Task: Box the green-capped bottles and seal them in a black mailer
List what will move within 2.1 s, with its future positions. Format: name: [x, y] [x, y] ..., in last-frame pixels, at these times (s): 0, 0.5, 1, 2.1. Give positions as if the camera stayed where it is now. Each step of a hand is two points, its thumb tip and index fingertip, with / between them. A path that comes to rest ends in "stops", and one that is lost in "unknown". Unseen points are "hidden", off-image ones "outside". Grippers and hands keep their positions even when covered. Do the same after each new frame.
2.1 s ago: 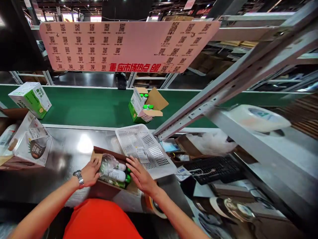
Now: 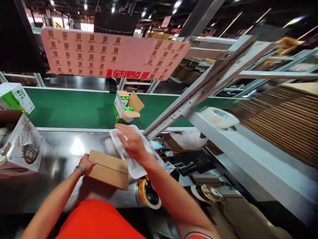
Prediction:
white plastic basket: [137, 151] [137, 151] [137, 151] [138, 142]
right hand: [117, 135]/[113, 128] [101, 157]/[104, 156] [97, 176]/[103, 159] [141, 165]/[139, 160]

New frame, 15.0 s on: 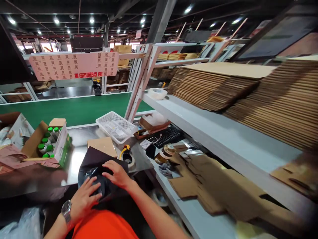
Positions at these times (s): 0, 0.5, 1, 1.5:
black plastic mailer: [101, 173] [92, 190] [92, 173] [86, 156]
left hand: [95, 197]/[102, 195] [88, 201]/[90, 207] [69, 157]/[75, 157] [91, 169]/[89, 164]

